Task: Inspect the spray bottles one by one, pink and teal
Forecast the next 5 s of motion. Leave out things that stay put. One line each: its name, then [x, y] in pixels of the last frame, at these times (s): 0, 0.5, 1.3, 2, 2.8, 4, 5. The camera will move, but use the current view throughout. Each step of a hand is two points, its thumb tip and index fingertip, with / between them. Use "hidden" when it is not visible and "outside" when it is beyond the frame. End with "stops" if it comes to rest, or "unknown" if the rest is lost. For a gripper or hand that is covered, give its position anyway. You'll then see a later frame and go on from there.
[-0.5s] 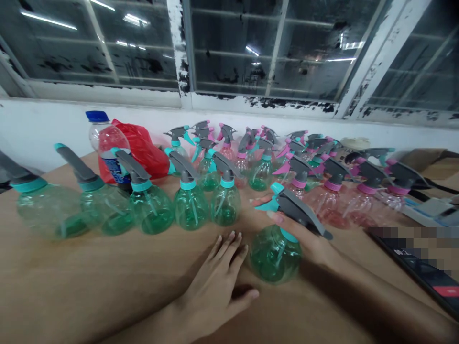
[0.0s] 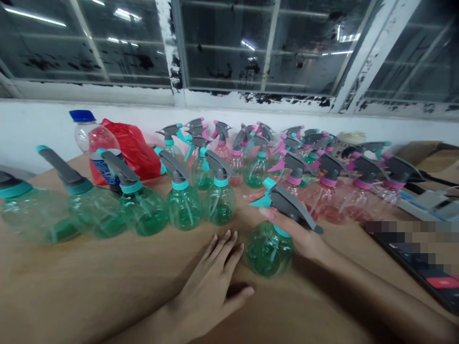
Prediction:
right hand: [263, 213]/[253, 203] [267, 213]/[264, 225] [264, 219]/[252, 210] [265, 217]/[260, 219] [264, 219]/[253, 207] [266, 218]/[256, 207] [267, 216]/[259, 217]

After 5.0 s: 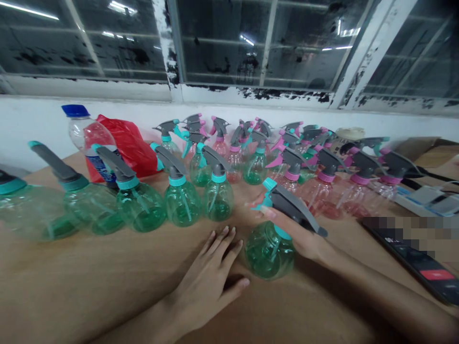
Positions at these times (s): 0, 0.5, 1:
right hand: [263, 211]/[255, 213] [264, 213]/[251, 206] [262, 214]/[254, 202]

